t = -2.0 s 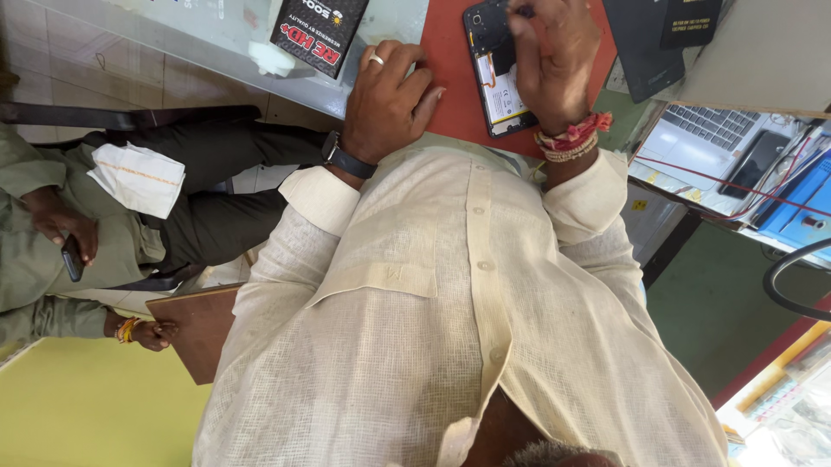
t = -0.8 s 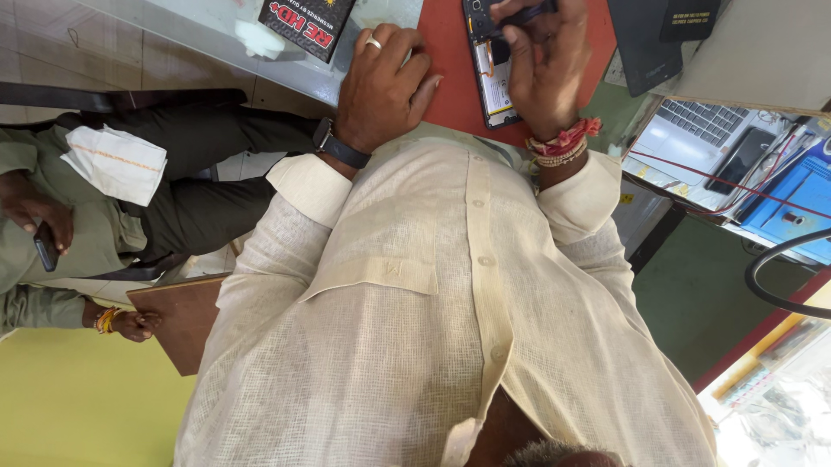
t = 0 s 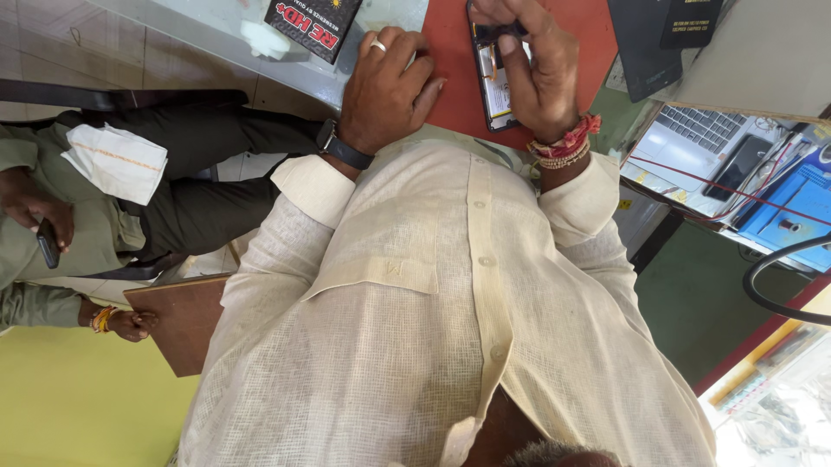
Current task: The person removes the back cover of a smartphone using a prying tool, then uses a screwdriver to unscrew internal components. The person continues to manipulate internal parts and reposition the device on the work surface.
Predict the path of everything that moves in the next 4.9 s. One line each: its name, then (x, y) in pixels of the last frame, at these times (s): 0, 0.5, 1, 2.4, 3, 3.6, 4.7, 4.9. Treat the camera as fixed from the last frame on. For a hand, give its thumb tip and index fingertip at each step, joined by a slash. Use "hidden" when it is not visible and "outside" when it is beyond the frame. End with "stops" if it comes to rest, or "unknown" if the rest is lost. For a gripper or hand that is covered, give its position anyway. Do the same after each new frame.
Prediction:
small dark-handled screwdriver: (501, 31) (497, 31) (501, 44) (501, 34) (481, 14) (491, 6) outside outside
left hand: (440, 81)/(426, 71) (463, 120)/(462, 48) (468, 123)/(465, 52) (465, 122)/(460, 50) (469, 119)/(461, 38) (467, 117)/(460, 40) (463, 113)/(453, 38) (464, 115)/(452, 38)
right hand: (503, 38)/outside (488, 21)/outside (466, 42)/outside (471, 14)/outside (484, 13)/outside (482, 2)/outside outside outside

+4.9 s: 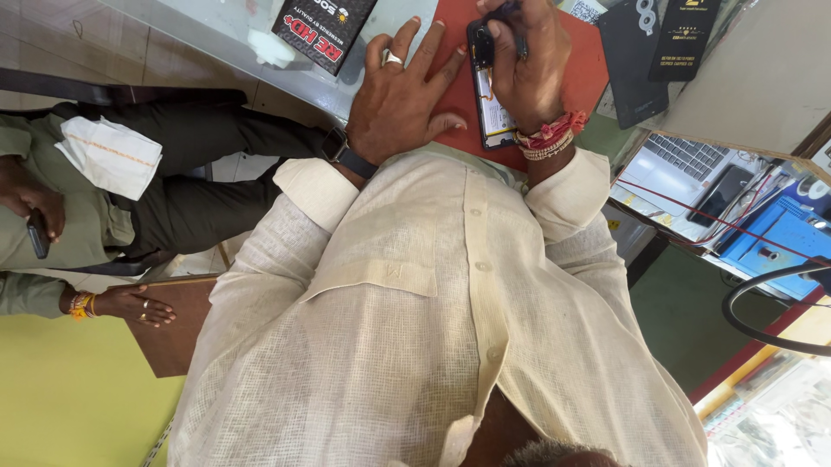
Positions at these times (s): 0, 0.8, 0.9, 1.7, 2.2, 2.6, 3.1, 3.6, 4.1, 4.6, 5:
small dark-handled screwdriver: (505, 16) (509, 32) (504, 23) (495, 19) (491, 11) (498, 8) (515, 11) (517, 12) (511, 14) (505, 12) (500, 11)
right hand: (497, 17)/outside (480, 18)/outside (493, 16)/outside (471, 26)/(483, 3) (487, 15)/(495, 5) (490, 12)/outside (513, 14)/outside (511, 14)/outside (495, 23)/outside (495, 10)/outside (489, 15)/(495, 1)

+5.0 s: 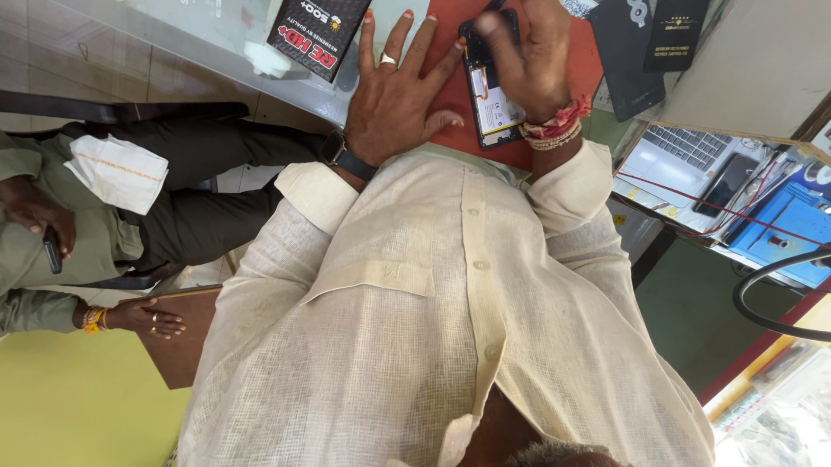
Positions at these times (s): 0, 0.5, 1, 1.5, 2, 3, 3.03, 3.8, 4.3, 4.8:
small dark-handled screwdriver: (493, 8) (499, 11) (501, 11) (522, 14) (502, 35) (511, 45) (511, 43) (513, 35) (508, 33) (532, 13)
left hand: (469, 121)/(462, 45) (471, 122)/(464, 44) (472, 121)/(463, 45) (472, 121)/(462, 44) (473, 122)/(464, 45) (471, 125)/(476, 55) (472, 126)/(475, 56) (466, 116)/(459, 41) stops
right hand: (483, 13)/outside (487, 15)/outside (496, 14)/(503, 0) (511, 25)/outside (486, 33)/(500, 7) (494, 30)/(491, 4) (496, 27)/(489, 2) (492, 30)/outside (494, 25)/outside (521, 6)/outside

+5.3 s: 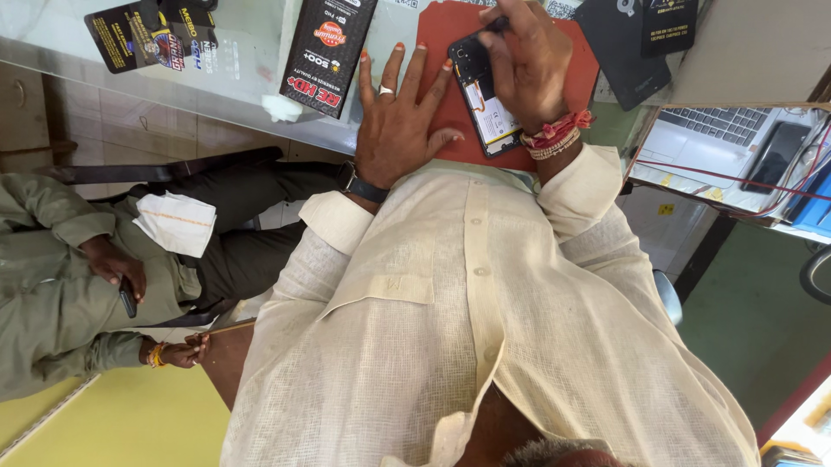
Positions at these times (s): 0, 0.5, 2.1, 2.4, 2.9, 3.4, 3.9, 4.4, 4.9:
small dark-handled screwdriver: (497, 23) hidden hidden (488, 18) (529, 15) (527, 16) (521, 17) (520, 18) (519, 29)

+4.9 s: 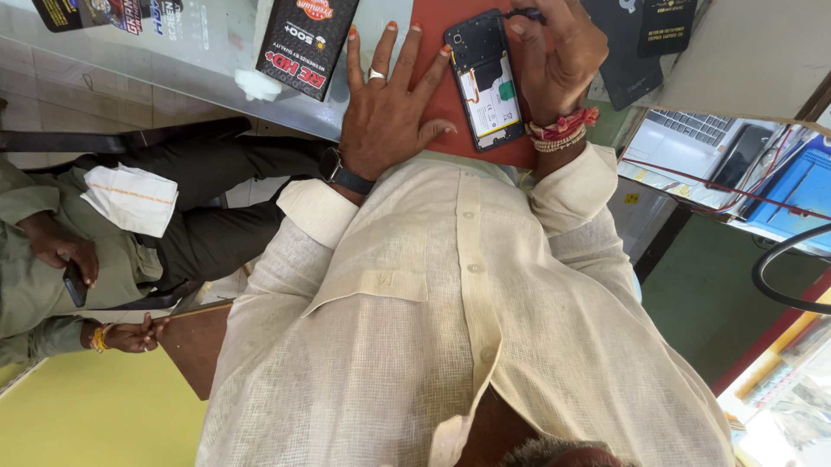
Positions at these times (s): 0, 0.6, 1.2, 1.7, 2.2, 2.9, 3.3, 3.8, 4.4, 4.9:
small dark-handled screwdriver: (527, 14) (528, 3) (521, 4) (515, 5) (530, 3) (551, 1) (556, 6) (540, 6) (536, 12) (509, 7)
left hand: (460, 128)/(445, 52) (460, 126)/(444, 50) (461, 125)/(446, 52) (461, 126)/(444, 52) (462, 118)/(442, 44) (491, 23)/(485, 15) (447, 1)/(439, 1) (436, 39)/(431, 27) (436, 32)/(427, 22) (469, 79)/(461, 63)

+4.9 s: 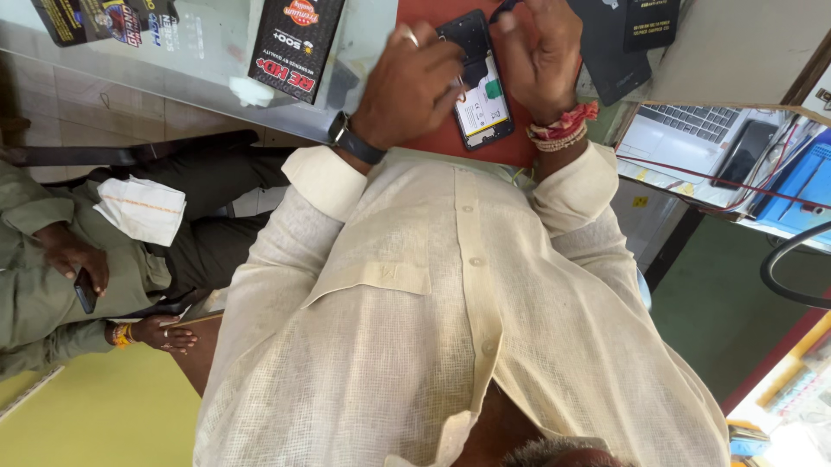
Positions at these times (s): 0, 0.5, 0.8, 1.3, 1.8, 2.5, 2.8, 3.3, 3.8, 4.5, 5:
black smartphone with exposed battery: (474, 79) (474, 79) (474, 79) (474, 79) (483, 63) (505, 25) (478, 42) (493, 32) (520, 36) (575, 71) (553, 82)
small dark-handled screwdriver: (505, 8) (508, 10) (512, 12) (519, 9) (524, 80) (545, 56) (486, 98) (494, 93) (541, 77) (645, 104) (616, 105)
left hand: (467, 79)/(460, 64) (469, 105)/(460, 81) (465, 92)/(460, 66) (453, 65)/(452, 50) (467, 106)/(446, 10) (478, 109)/outside (479, 97)/outside (479, 93)/outside (489, 77)/outside (483, 111)/(504, 17) (474, 103)/outside
right hand: (505, 16)/outside (514, 5)/outside (510, 12)/outside (526, 7)/outside (485, 92)/(528, 54) (519, 56)/(534, 49) (501, 85)/(493, 57) (509, 76)/(505, 48) (529, 57)/(539, 48) (586, 84)/(599, 79) (568, 93)/(575, 85)

